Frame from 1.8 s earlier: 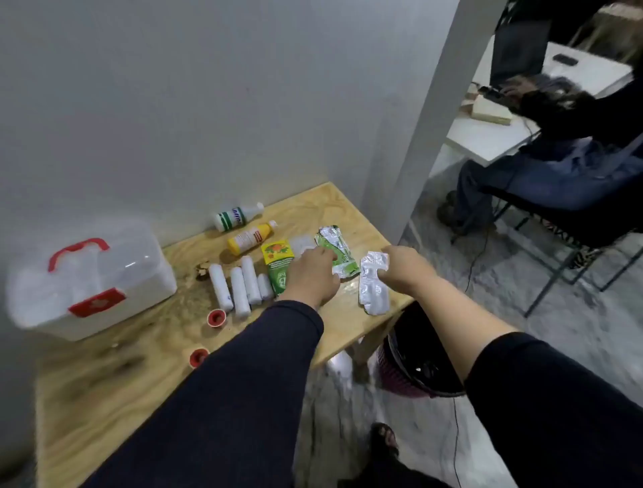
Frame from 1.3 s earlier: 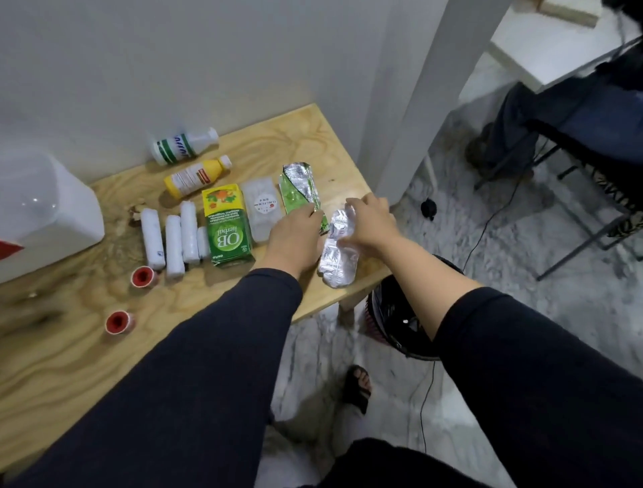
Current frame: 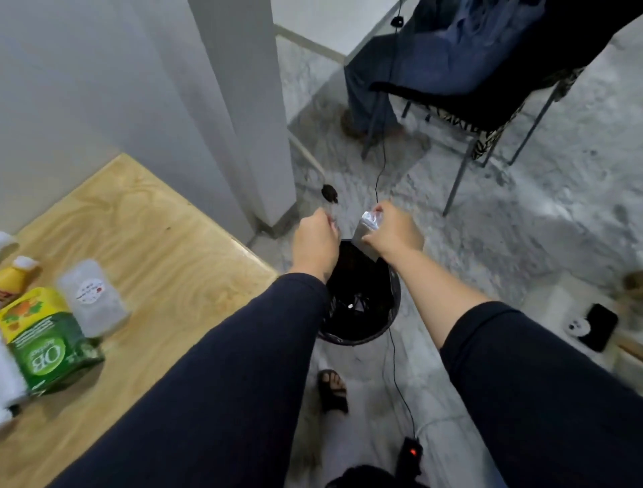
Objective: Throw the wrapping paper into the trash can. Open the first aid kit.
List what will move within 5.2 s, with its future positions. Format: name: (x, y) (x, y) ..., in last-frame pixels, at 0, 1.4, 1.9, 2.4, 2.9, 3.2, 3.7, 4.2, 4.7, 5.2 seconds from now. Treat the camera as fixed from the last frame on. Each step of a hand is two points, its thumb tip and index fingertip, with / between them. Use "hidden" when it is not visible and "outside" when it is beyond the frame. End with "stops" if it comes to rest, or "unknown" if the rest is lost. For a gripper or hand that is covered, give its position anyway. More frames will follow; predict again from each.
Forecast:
left hand: (331, 221)/(329, 224) outside outside outside outside outside outside outside outside outside
right hand: (365, 237)/(374, 214) outside outside outside outside outside outside outside outside outside

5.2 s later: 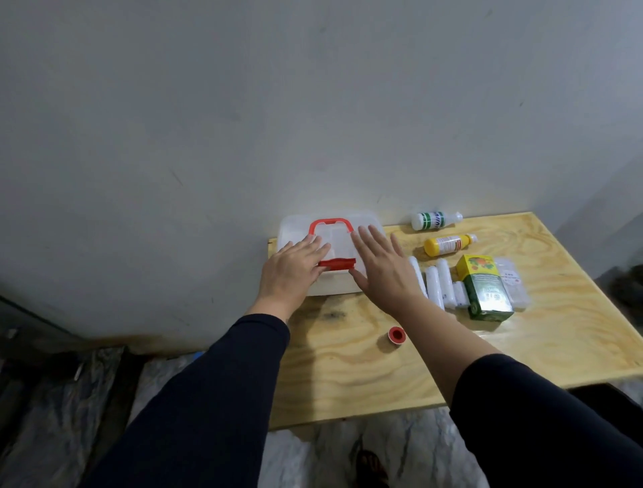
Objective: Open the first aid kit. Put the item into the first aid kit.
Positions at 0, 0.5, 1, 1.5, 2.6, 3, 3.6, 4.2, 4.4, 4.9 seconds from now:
first aid kit with clear lid and red handle: (334, 252) (334, 240) (337, 231) (334, 235) (328, 236) stops
green and yellow medicine box: (484, 288) (484, 288) (484, 288) (484, 288) (478, 275) (475, 278) (395, 224) (344, 249) (342, 250) (337, 252)
left hand: (322, 264)/(325, 240) (321, 192)/(315, 173) (317, 148)/(318, 145) (328, 179)/(315, 146) (334, 275)/(314, 251) (332, 275)/(310, 254) (334, 269)/(298, 242) (335, 272)/(295, 247) (333, 269)/(296, 244) (330, 269)/(293, 244)
right hand: (351, 264)/(356, 228) (353, 273)/(378, 238) (367, 273)/(379, 237) (363, 270)/(376, 238) (476, 294)/(494, 276) (476, 303)/(493, 293) (422, 240)/(416, 209) (354, 250)/(346, 235) (353, 250)/(334, 236) (345, 252)/(335, 242)

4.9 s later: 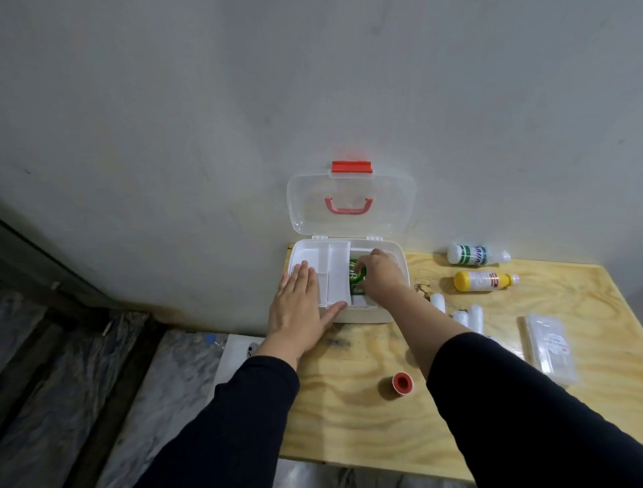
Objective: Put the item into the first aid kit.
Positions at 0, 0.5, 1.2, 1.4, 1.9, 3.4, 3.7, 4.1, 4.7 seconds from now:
clear plastic packet with label: (552, 348) (552, 348) (553, 343) (553, 343) (447, 265) (355, 267) stops
yellow bottle with white cap: (484, 281) (484, 281) (484, 281) (484, 281) (484, 281) (484, 281) (480, 288) (476, 288) (459, 235)
left hand: (342, 298)/(310, 261) (341, 297)/(311, 262) (379, 297)/(349, 262) (381, 298)/(350, 262) (352, 281)/(328, 252) (341, 286)/(321, 261) (340, 286)/(318, 264) (338, 285)/(317, 264) (341, 284)/(321, 261)
right hand: (365, 277)/(356, 264) (474, 293)/(468, 280) (550, 367)/(562, 353) (554, 367)/(569, 351) (460, 289)/(461, 258) (426, 246)/(419, 234) (496, 279)/(495, 286) (490, 272)/(498, 284) (456, 221)/(477, 214)

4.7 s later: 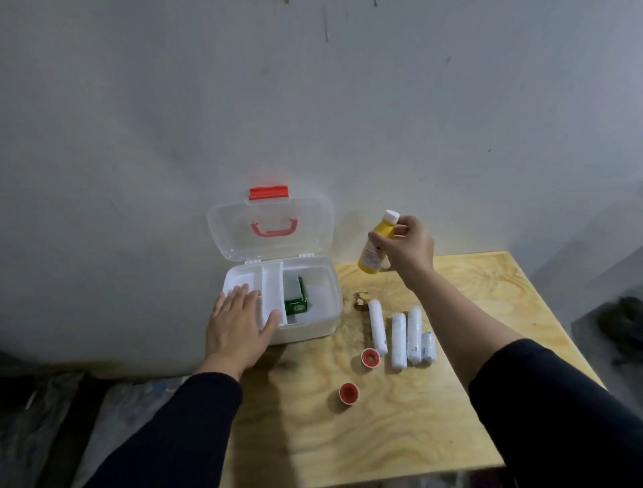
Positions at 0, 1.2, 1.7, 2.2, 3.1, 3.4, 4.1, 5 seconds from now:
yellow bottle with white cap: (378, 244) (311, 274) stops
white bottle with green label: (407, 258) (407, 258) (407, 258) (403, 255) (318, 267) (308, 279) (316, 295) (319, 294)
right hand: (372, 232)/(390, 222) (326, 244)/(339, 234) (401, 259)/(404, 268) (399, 252)/(402, 256) (311, 282)/(324, 251) (305, 293)/(314, 261) (317, 287)/(322, 266) (399, 317)/(400, 316)

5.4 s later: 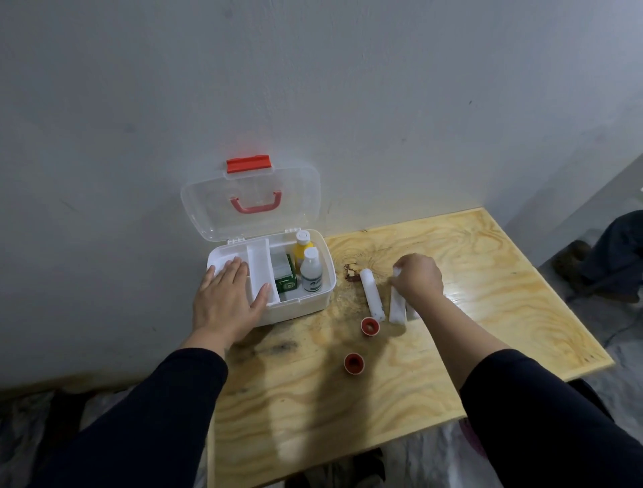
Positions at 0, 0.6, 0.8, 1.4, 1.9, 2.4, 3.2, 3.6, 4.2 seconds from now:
pair of white gauze rolls: (402, 300) (283, 260) (282, 259) (282, 275) (290, 283) stops
long white gauze roll: (372, 294) (372, 294) (372, 294) (372, 294) (372, 294) (369, 288) (461, 288) (449, 298) (279, 247)
short white gauze roll: (432, 308) (432, 308) (432, 308) (432, 308) (432, 308) (432, 308) (443, 309) (437, 310) (269, 262)
left hand: (267, 284)/(242, 259) (265, 291)/(245, 262) (265, 293)/(248, 265) (266, 293)/(248, 264) (265, 295)/(247, 263) (263, 295)/(245, 264) (262, 296)/(245, 267) (264, 295)/(246, 266) (254, 294)/(212, 267)
right hand: (398, 276)/(395, 274) (279, 235)/(284, 213) (274, 261)/(278, 245) (279, 283)/(285, 273) (291, 278)/(291, 268) (367, 295)/(371, 284) (453, 298)/(452, 294) (439, 302)/(440, 311) (271, 260)/(277, 248)

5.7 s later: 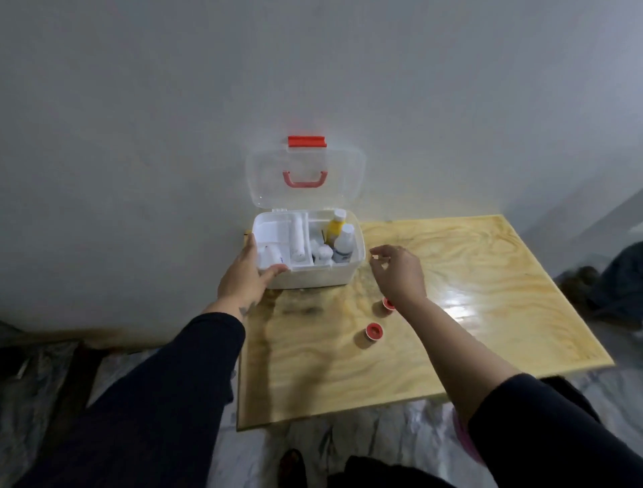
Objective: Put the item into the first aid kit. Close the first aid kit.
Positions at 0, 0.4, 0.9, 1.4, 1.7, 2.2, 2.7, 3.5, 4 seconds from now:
red and white tape roll: (388, 305) (388, 306) hidden hidden hidden hidden (275, 232) stops
red and white tape roll: (374, 332) (357, 310) (334, 278) (308, 242) (271, 216) (264, 232) (265, 222) stops
right hand: (373, 261)/(372, 252) (367, 317)/(374, 307) (368, 321)/(356, 307) (304, 241)/(292, 230) (272, 219)/(259, 207) (270, 234)/(253, 225) (264, 224)/(259, 205) (308, 165)/(319, 130) (318, 187)/(323, 163)

